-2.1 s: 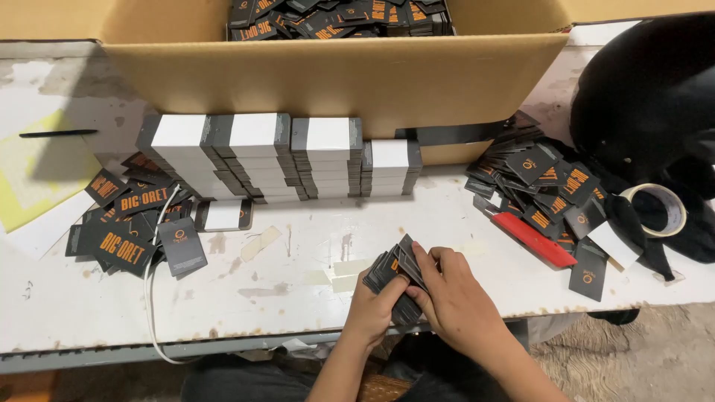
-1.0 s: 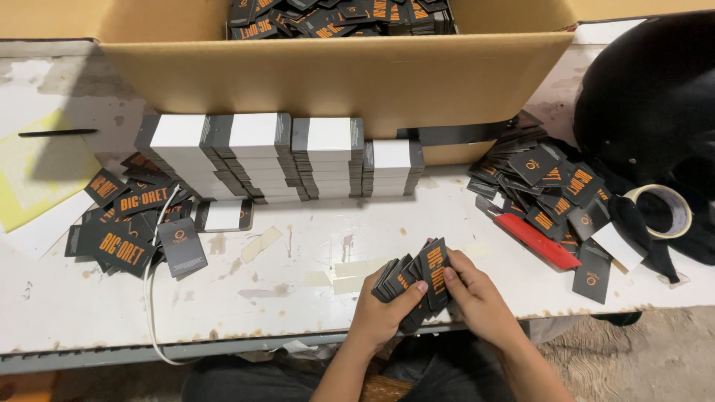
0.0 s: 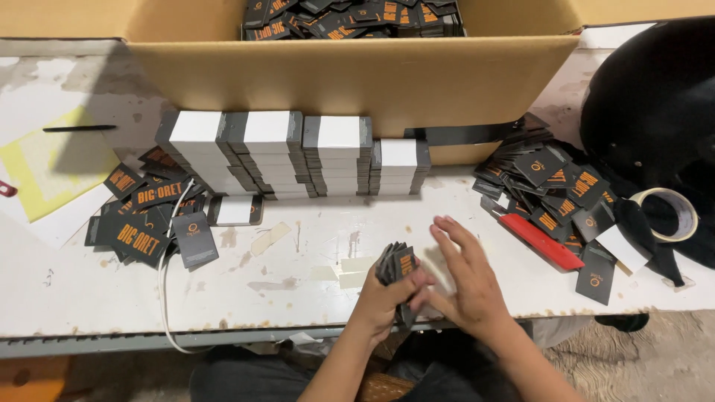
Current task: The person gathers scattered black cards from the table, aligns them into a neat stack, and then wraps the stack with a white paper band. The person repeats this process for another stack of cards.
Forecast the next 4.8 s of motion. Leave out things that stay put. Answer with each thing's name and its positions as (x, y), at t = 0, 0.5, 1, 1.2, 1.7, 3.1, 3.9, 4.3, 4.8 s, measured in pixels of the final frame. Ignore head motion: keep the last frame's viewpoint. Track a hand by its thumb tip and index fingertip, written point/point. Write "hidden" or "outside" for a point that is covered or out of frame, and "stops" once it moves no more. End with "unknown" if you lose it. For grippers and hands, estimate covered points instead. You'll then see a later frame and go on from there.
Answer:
stack of black cards: (399, 279) (436, 270) (456, 269) (444, 269) (438, 280) (429, 280) (471, 290) (460, 294) (450, 320)
left hand: (428, 273)/(423, 269) (461, 260)/(452, 249) (472, 313)/(464, 278) (455, 303)/(457, 276) (441, 304)/(426, 263) (445, 298)/(427, 258) (465, 305)/(460, 276) (415, 310)/(446, 286) (456, 335)/(438, 299)
right hand: (414, 289)/(433, 231) (418, 305)/(469, 212) (426, 293)/(505, 226) (417, 316)/(445, 226) (438, 291)/(442, 268) (449, 288)/(435, 270) (523, 261)/(477, 278) (516, 266)/(470, 284) (458, 275)/(446, 300)

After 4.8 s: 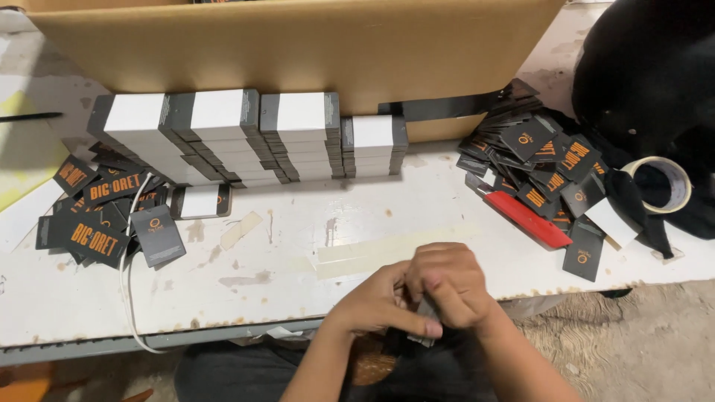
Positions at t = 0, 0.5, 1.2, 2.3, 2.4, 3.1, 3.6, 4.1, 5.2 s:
stack of black cards: (426, 318) (383, 256) (331, 244) (333, 240) (337, 235) (331, 247) (330, 244) (333, 245) (348, 229)
left hand: (434, 331)/(416, 292) (404, 272)/(406, 252) (341, 243)/(343, 225) (336, 233)/(335, 225) (333, 233)/(332, 228) (330, 234)/(321, 222) (337, 244)/(341, 220) (342, 247)/(344, 224) (351, 241)/(353, 219)
right hand: (430, 276)/(421, 298) (377, 287)/(367, 220) (340, 265)/(334, 215) (348, 233)/(342, 214) (351, 230)/(346, 209) (371, 206)/(371, 192) (364, 210)/(361, 191) (369, 209)/(373, 197) (370, 208)/(366, 195)

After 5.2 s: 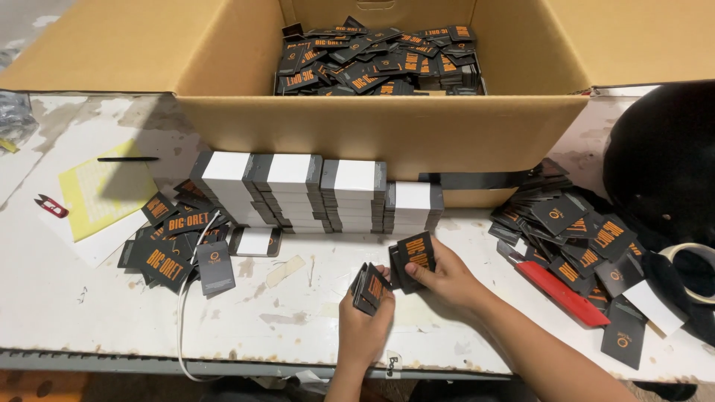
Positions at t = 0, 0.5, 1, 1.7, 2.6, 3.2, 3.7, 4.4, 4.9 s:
stack of black cards: (385, 281) (394, 278) (391, 284) (392, 279) (417, 265) (397, 308) (377, 301) (398, 320) (399, 315)
left hand: (388, 292)/(391, 273) (399, 285)/(392, 298) (396, 286)/(389, 299) (390, 282)/(392, 294) (370, 285)/(371, 258) (422, 321)/(352, 249) (405, 298)/(401, 288) (418, 317)/(409, 283) (417, 339)/(386, 328)
right hand: (408, 264)/(404, 252) (408, 277)/(401, 262) (402, 284)/(398, 276) (406, 278)/(396, 263) (416, 268)/(404, 245) (402, 325)/(385, 301) (409, 362)/(394, 274) (371, 344)/(357, 291) (387, 353)/(381, 311)

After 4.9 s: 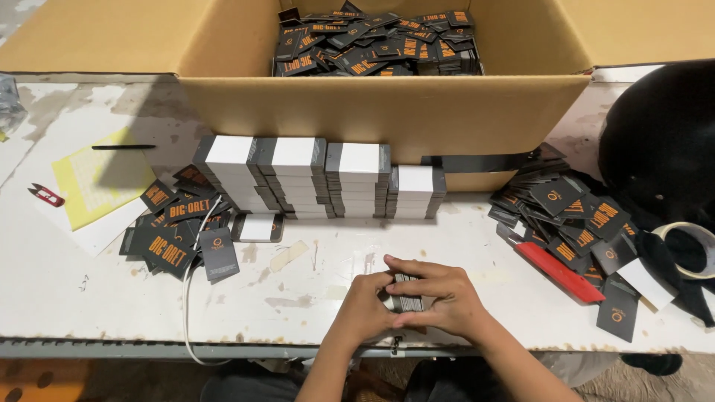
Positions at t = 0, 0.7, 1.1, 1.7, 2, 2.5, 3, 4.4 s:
black card with orange print: (613, 254) (613, 254) (613, 254) (619, 252) (450, 293) (427, 292) (411, 294) hidden
left hand: (423, 316)/(392, 306) (418, 314)/(421, 291) (429, 324)/(426, 289) (433, 324)/(426, 288) (429, 325)/(425, 281) (424, 323)/(420, 285) stops
right hand: (395, 327)/(389, 288) (400, 325)/(409, 248) (543, 257)/(567, 236) (655, 261)/(650, 253) (465, 292)/(474, 275) (430, 295)/(439, 276) (415, 312)/(420, 293) (453, 295)/(453, 269)

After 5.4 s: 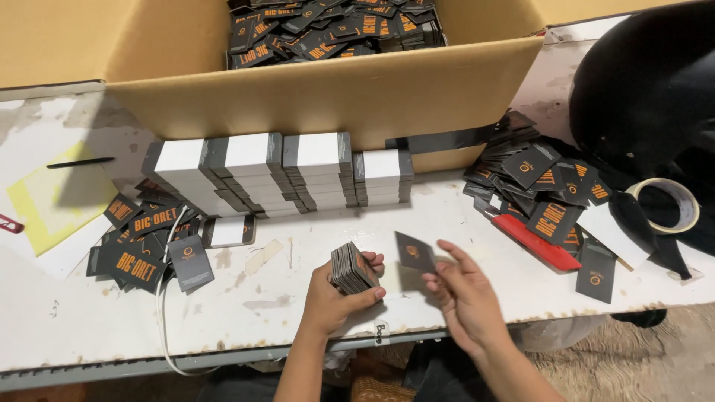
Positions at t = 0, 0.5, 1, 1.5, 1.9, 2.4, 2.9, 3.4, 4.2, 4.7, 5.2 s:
stack of black cards: (354, 271) (342, 267) (334, 264) (329, 255) (333, 260) (329, 266) (333, 264) (361, 274) (361, 279) (363, 273) (369, 280)
dark card with orange round logo: (414, 252) (416, 234) (417, 336) (253, 301) (187, 246) stops
black card with orange print: hidden hidden hidden (307, 349) (376, 276) (348, 255) (339, 257) hidden hidden hidden hidden
left hand: (382, 292)/(375, 259) (365, 279)/(361, 250) (361, 272)/(352, 248) (353, 269)/(345, 258) (365, 271)/(352, 249) (355, 276)/(354, 250) (357, 282)/(359, 252) (391, 296)/(385, 270) (388, 288)/(386, 264) (395, 296)/(388, 264) (399, 298)/(392, 267)
right hand: (437, 269)/(440, 243) (438, 251)/(434, 220) (370, 291)/(363, 274) (258, 291)/(272, 319) (391, 238)/(384, 231) (372, 276)/(377, 273) (366, 292)/(362, 288) (366, 315)/(346, 239) (355, 316)/(344, 250) (472, 232)/(489, 209) (551, 220)/(548, 225)

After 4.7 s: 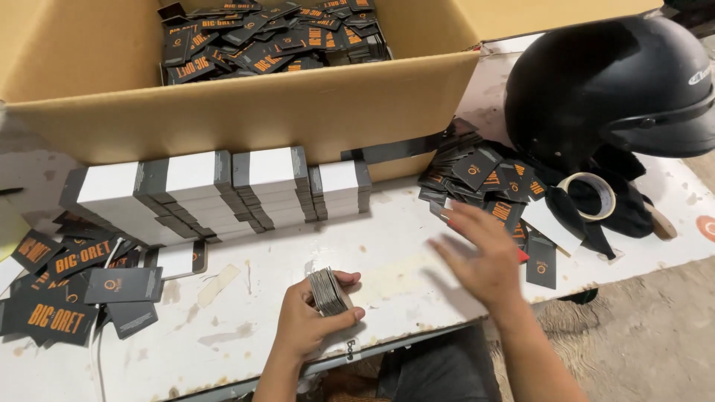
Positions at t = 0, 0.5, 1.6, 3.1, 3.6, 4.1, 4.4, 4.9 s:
stack of black cards: (328, 294) (335, 301) (343, 303) (371, 310) (367, 309) (372, 316) (375, 312) (381, 315)
black card with orange print: (502, 212) (499, 213) (357, 297) hidden hidden hidden hidden hidden
left hand: (362, 314)/(353, 282) (368, 316)/(358, 284) (367, 324)/(358, 279) (362, 335)/(360, 300) (356, 336)/(356, 299) (377, 317)/(376, 287) (373, 313)/(376, 286) (365, 308)/(374, 282)
right hand: (432, 241)/(445, 217) (501, 223)/(499, 228) (362, 306)/(355, 293) (390, 275)/(366, 298) (385, 281)/(362, 298) (387, 292)/(365, 305) (384, 289)/(364, 304) (400, 287)/(384, 300)

